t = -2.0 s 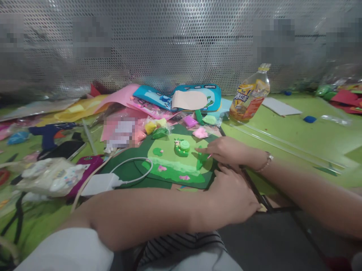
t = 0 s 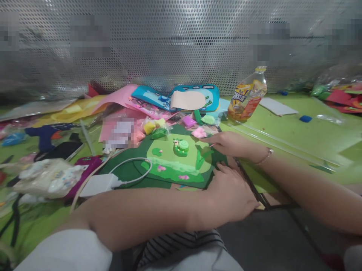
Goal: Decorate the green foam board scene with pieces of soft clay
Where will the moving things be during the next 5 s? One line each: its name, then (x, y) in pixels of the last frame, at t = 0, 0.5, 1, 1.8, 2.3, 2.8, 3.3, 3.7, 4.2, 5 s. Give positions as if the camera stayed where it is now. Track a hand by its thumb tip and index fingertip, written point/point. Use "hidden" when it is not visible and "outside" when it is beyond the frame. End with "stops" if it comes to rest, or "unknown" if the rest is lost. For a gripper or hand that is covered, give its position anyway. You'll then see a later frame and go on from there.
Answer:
left hand: (256, 200)/(236, 171) (257, 199)/(237, 171) (256, 199)/(237, 171) (256, 193)/(236, 166) (254, 193)/(234, 165) (255, 193)/(235, 165) (254, 194)/(234, 164) (254, 193)/(234, 164) (255, 193)/(234, 164) (259, 197)/(232, 160)
right hand: (215, 145)/(199, 141) (200, 156)/(198, 126) (202, 152)/(198, 129) (207, 136)/(208, 138) (208, 142)/(206, 141) (208, 143)/(205, 142) (209, 141)/(206, 140) stops

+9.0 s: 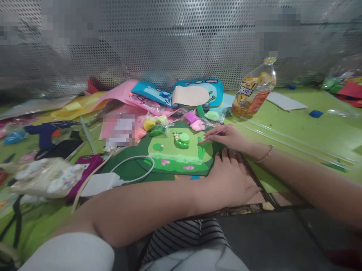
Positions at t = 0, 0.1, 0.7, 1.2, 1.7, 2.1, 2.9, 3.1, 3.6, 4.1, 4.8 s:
left hand: (262, 186)/(239, 155) (261, 186)/(239, 155) (261, 182)/(240, 150) (261, 182)/(239, 153) (262, 183)/(238, 154) (262, 183)/(238, 154) (261, 182)/(238, 151) (258, 180)/(239, 155) stops

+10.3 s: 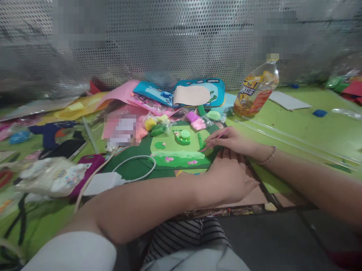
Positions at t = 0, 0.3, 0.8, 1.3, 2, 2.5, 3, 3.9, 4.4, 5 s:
pink clay sculpting tool: (214, 140) (215, 139) (215, 137) (217, 127) (220, 131) (219, 132) stops
right hand: (209, 143)/(206, 143) (209, 142)/(206, 142) (211, 139)/(208, 139) (221, 122)/(219, 128) (221, 131)/(219, 135) (220, 133)/(219, 138) (220, 136)/(217, 140) (220, 135)/(218, 139) (221, 132)/(220, 137) (219, 135)/(218, 139)

